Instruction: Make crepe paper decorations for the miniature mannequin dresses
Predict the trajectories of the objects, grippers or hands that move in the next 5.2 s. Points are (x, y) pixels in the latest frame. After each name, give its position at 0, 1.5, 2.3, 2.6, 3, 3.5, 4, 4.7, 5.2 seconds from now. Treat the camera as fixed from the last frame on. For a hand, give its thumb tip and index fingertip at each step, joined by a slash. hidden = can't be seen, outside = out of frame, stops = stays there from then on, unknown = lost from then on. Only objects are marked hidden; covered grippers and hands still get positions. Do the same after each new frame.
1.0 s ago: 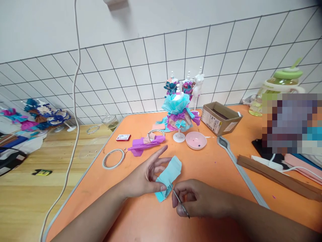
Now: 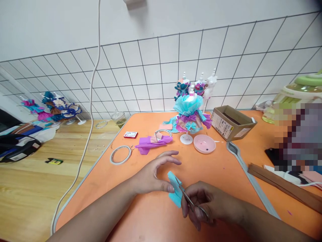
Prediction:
left hand: (175, 195)/(180, 164) (180, 188)/(178, 187) (182, 189)/(180, 187) (176, 184)/(179, 181) (181, 186)/(180, 186) (182, 191)/(179, 189) (183, 196)/(179, 192) (177, 186)/(183, 175) (182, 193)/(179, 190)
right hand: (195, 215)/(184, 217) (199, 215)/(183, 215) (202, 216)/(187, 213) (199, 213)/(188, 208) (200, 217)/(185, 215) (198, 215)/(185, 213) (197, 213)/(189, 217) (195, 209)/(185, 209) (197, 216)/(186, 217)

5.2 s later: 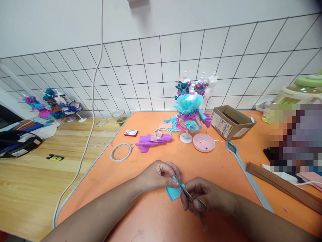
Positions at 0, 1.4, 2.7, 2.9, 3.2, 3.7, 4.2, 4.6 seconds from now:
small metal scissors: (190, 196) (196, 163) hidden hidden hidden (196, 161) stops
light blue crepe paper strip: (175, 189) (167, 156) (157, 147) (158, 149) (156, 150) (153, 152) stops
small light blue crepe paper rectangle: hidden (164, 169) (173, 153) stops
white tape roll: (121, 152) (121, 152) (121, 152) (121, 152) (121, 152) (121, 153) (137, 133) (181, 172)
left hand: (181, 188)/(178, 186) (167, 157)/(170, 151) (157, 165)/(162, 153) (158, 161)/(162, 157) (158, 157)/(162, 150) (122, 161)/(118, 158) (133, 136)/(137, 137) (183, 185)/(181, 183)
right hand: (195, 210)/(184, 211) (194, 171)/(196, 168) (163, 143)/(160, 137) (161, 140)/(159, 139) (161, 143)/(158, 140) (159, 163)/(152, 154) (192, 171)/(184, 165) (192, 168)/(188, 164)

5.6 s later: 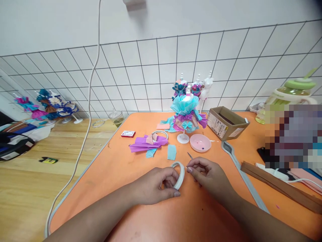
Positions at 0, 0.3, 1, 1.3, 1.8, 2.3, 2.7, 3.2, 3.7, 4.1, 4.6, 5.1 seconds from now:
white tape roll: (176, 176) (171, 184) (168, 191) (167, 193) (163, 177) (170, 177) (169, 175) (170, 177) (168, 180) (168, 178) (171, 181) (124, 135)
left hand: (180, 197)/(176, 189) (180, 183)/(177, 177) (179, 189)/(179, 187) (177, 186)/(177, 187) (172, 168)/(170, 170) (176, 176)/(177, 159) (172, 177)/(172, 148) (173, 183)/(178, 154) (177, 196)/(184, 171) (171, 192)/(185, 170) (176, 191)/(187, 169) (126, 137)/(120, 120)
right hand: (187, 168)/(189, 170) (186, 174)/(184, 178) (187, 178)/(185, 184) (187, 180)/(185, 186) (187, 186)/(186, 192) (195, 170)/(195, 175) (199, 167)/(194, 158) (187, 179)/(182, 175) (181, 187)/(183, 192) (181, 189)/(182, 196) (187, 189)/(185, 193) (205, 160)/(198, 154)

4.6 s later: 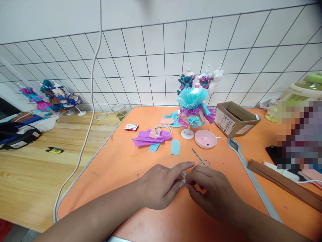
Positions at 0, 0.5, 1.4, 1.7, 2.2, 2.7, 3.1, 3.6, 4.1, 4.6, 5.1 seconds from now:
white tape roll: (177, 175) (128, 127) (115, 148) stops
short white tape strip: hidden (201, 151) (184, 160) (179, 163) (180, 163) (178, 164) (174, 161) (173, 157) (173, 162) (173, 162) (179, 176)
left hand: (180, 186)/(193, 165) (130, 130)/(124, 112) (151, 144)/(149, 152) (180, 165)/(179, 172) (180, 166)/(180, 171) (178, 166)/(178, 173) (175, 162)/(177, 168) (173, 159)/(175, 164) (174, 163)/(173, 168) (172, 164)/(173, 168) (178, 181)/(179, 183)
right hand: (191, 184)/(190, 188) (212, 156)/(204, 150) (201, 169)/(185, 157) (196, 177)/(178, 166) (196, 177)/(178, 166) (197, 179)/(177, 165) (193, 181)/(177, 162) (185, 187)/(179, 159) (187, 184)/(176, 162) (188, 176)/(179, 160) (187, 179)/(181, 162)

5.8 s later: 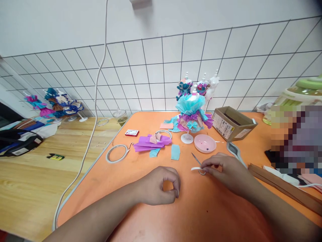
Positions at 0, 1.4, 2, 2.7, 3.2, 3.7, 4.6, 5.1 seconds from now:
short white tape strip: (197, 169) (203, 167) (203, 165) (196, 159) (197, 159) (194, 160) (199, 162) hidden
left hand: (175, 196)/(178, 202) (184, 184)/(199, 170) (190, 183)/(201, 170) (186, 176)/(194, 161) (188, 184)/(197, 170) (188, 174)/(196, 175) (194, 162)/(196, 153) (190, 165)/(193, 160)
right hand: (205, 169)/(202, 173) (208, 166)/(203, 169) (207, 164)/(205, 168) (205, 164)/(204, 165) (206, 166)/(204, 170) (206, 165)/(196, 166) (206, 163)/(197, 158) (220, 147)/(213, 147)

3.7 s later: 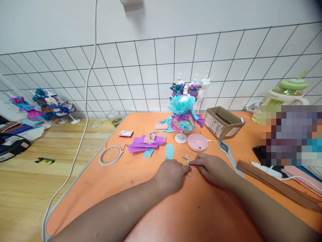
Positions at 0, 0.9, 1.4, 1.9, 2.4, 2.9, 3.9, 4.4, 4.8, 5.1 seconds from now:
small light blue crepe paper rectangle: (170, 152) (170, 152) (170, 152) (167, 154) (172, 163) (173, 164) (174, 165) (174, 165) stops
left hand: (181, 173)/(189, 174) (187, 160)/(189, 152) (182, 163)/(186, 159) (168, 164)/(169, 165) (172, 174)/(175, 177) (173, 176)/(173, 177) (172, 174)/(173, 177) stops
right hand: (199, 163)/(189, 165) (198, 161)/(190, 157) (210, 145)/(204, 145) (233, 113)/(230, 114) (180, 171)/(179, 176) (181, 175)/(183, 181) (181, 172)/(182, 178) stops

